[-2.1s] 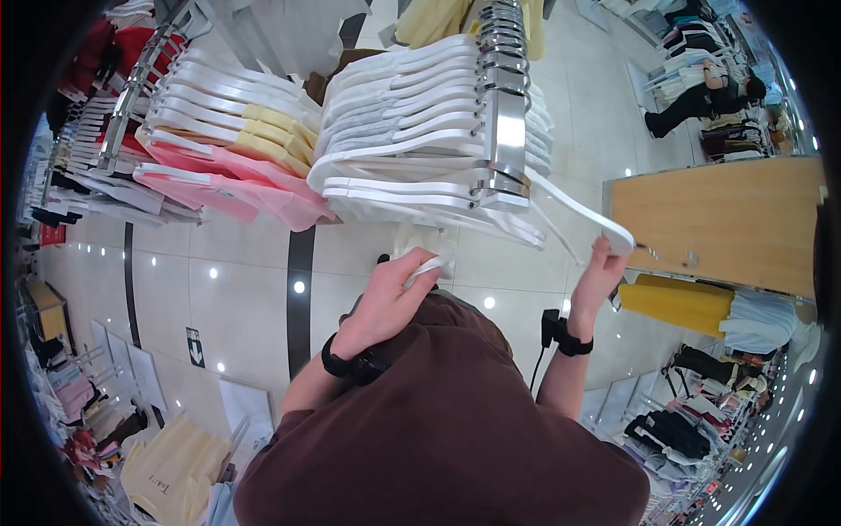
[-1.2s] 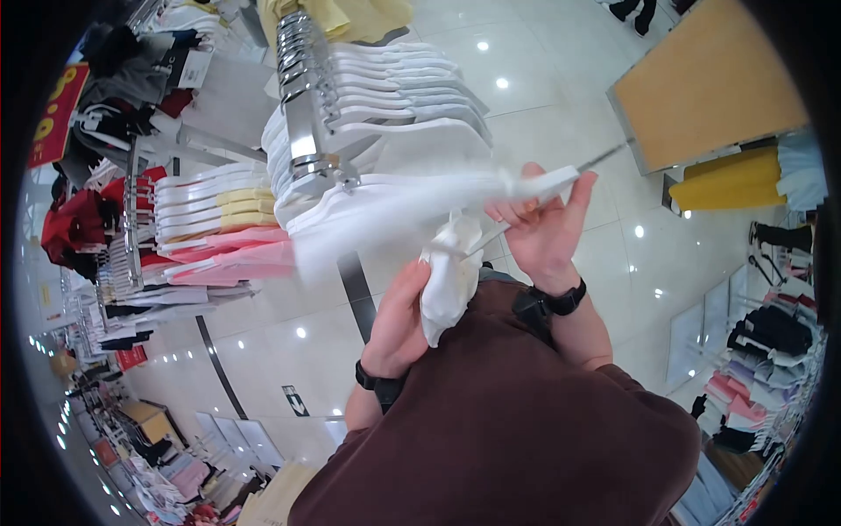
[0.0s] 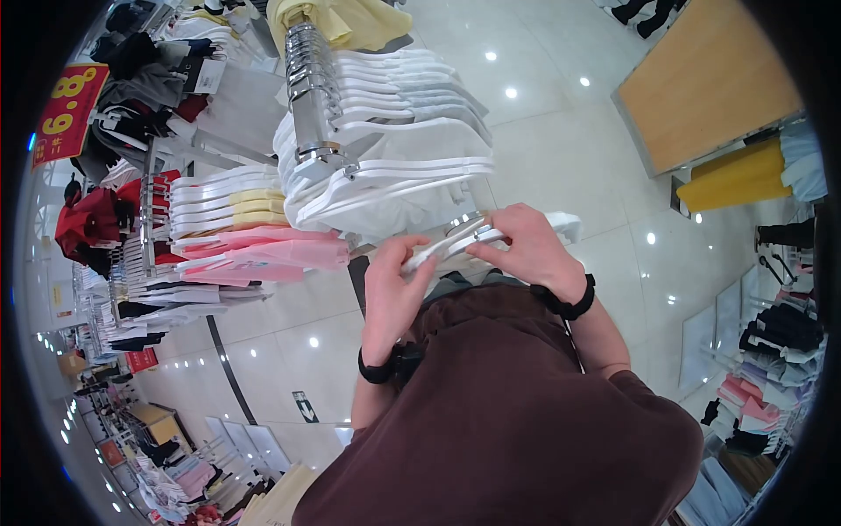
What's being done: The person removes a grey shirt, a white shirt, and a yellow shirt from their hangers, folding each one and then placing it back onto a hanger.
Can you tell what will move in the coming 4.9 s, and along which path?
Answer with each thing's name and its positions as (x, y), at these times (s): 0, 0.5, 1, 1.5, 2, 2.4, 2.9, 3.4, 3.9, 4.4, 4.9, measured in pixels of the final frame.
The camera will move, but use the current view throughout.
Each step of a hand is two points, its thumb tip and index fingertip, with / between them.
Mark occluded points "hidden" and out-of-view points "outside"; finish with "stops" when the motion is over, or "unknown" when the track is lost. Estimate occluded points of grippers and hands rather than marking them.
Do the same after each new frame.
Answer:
white plastic hanger: (460, 239) (461, 240) (460, 218) (515, 220) (520, 176) (377, 163) (359, 154) (352, 157) stops
white shirt: (463, 260) (456, 251) (458, 240) (509, 232) (520, 202) (369, 202) (355, 193) stops
pale yellow shirt: (339, 21) (339, 21) (339, 21) (339, 21) (339, 21) (339, 21) (339, 21) (324, 18) (319, 20) stops
white plastic hanger: (388, 185) (388, 185) (388, 185) (389, 193) (379, 226) (397, 229) (390, 220) (389, 208) (398, 208) (393, 213) (388, 214)
white plastic hanger: (388, 171) (388, 171) (388, 171) (390, 180) (383, 215) (397, 221) (385, 211) (381, 202) (385, 201) (377, 207) (368, 209)
left hand: (424, 260)/(416, 244) (397, 264)/(385, 257) (395, 250)/(380, 240) (362, 207)/(374, 201) (349, 233)/(364, 237) (373, 241)/(385, 244) (363, 226)/(381, 224) (368, 216)/(382, 210) (377, 218)/(393, 213) (373, 223)/(392, 220) (369, 226)/(386, 226)
right hand: (479, 246)/(484, 230) (480, 239)/(484, 214) (501, 216)/(516, 219) (550, 226)/(564, 228) (557, 179)/(568, 182) (407, 138)/(428, 126) (385, 120)/(394, 107) outside outside outside outside

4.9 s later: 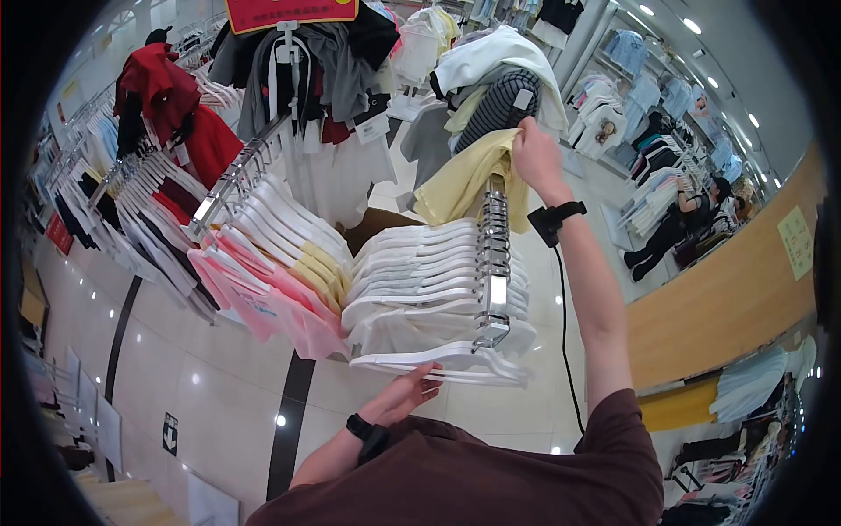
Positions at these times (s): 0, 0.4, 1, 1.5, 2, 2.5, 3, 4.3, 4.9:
pale yellow shirt: (473, 168) (503, 165) (510, 151) (475, 185) (508, 171) (503, 122) (530, 99) (584, 428) (521, 426)
white plastic hanger: (442, 362) (443, 360) (444, 360) (442, 360) (444, 360) (441, 357) (437, 356) (447, 345) (447, 345)
left hand: (429, 364)/(439, 370) (427, 361)/(440, 363) (434, 361)/(451, 364) (431, 367)/(447, 368) (434, 366)/(449, 369) (428, 361)/(443, 364) (425, 357)/(441, 362) (531, 415)/(540, 406) (494, 408)/(482, 397)
right hand: (519, 133)/(520, 130) (566, 112)/(563, 112) (543, 96)/(542, 92) (521, 194)/(519, 182) (550, 101)/(547, 100) (557, 30)/(548, 27) outside (660, 379)/(656, 365) (597, 406)/(581, 404)

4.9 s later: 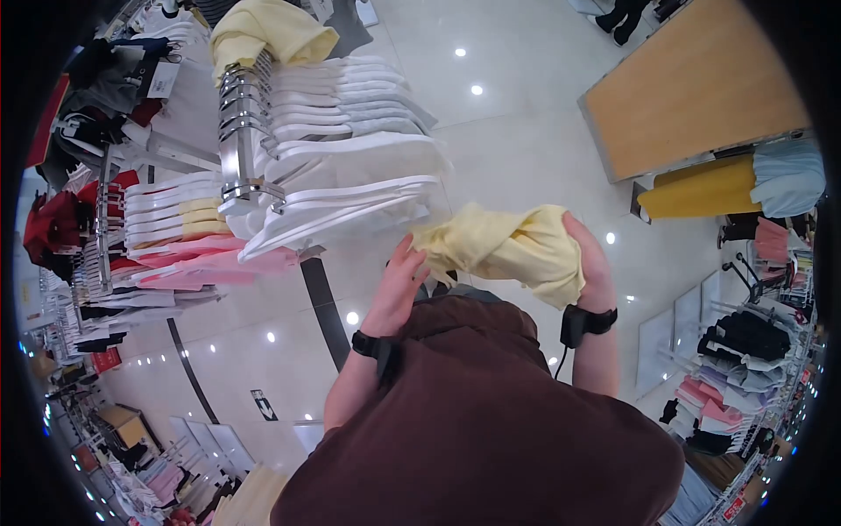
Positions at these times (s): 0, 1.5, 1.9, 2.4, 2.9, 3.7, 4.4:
pale yellow shirt: (506, 247) (466, 247) (487, 262) (451, 264) (378, 256) (305, 270) (343, 256)
white plastic hanger: (331, 210) (331, 210) (331, 210) (331, 210) (331, 210) (323, 200) (527, 144)
left hand: (420, 253)/(415, 238) (453, 239)/(442, 202) (465, 270)/(465, 246) (445, 277)/(450, 269) (375, 277)/(378, 280) (338, 281)/(346, 278) (354, 272)/(364, 270)
right hand: (560, 215)/(535, 215) (475, 285)/(466, 282) (467, 288)/(464, 284) (453, 266)/(451, 270) (419, 245)/(419, 227) (325, 183)/(329, 171) (590, 182)/(547, 186)

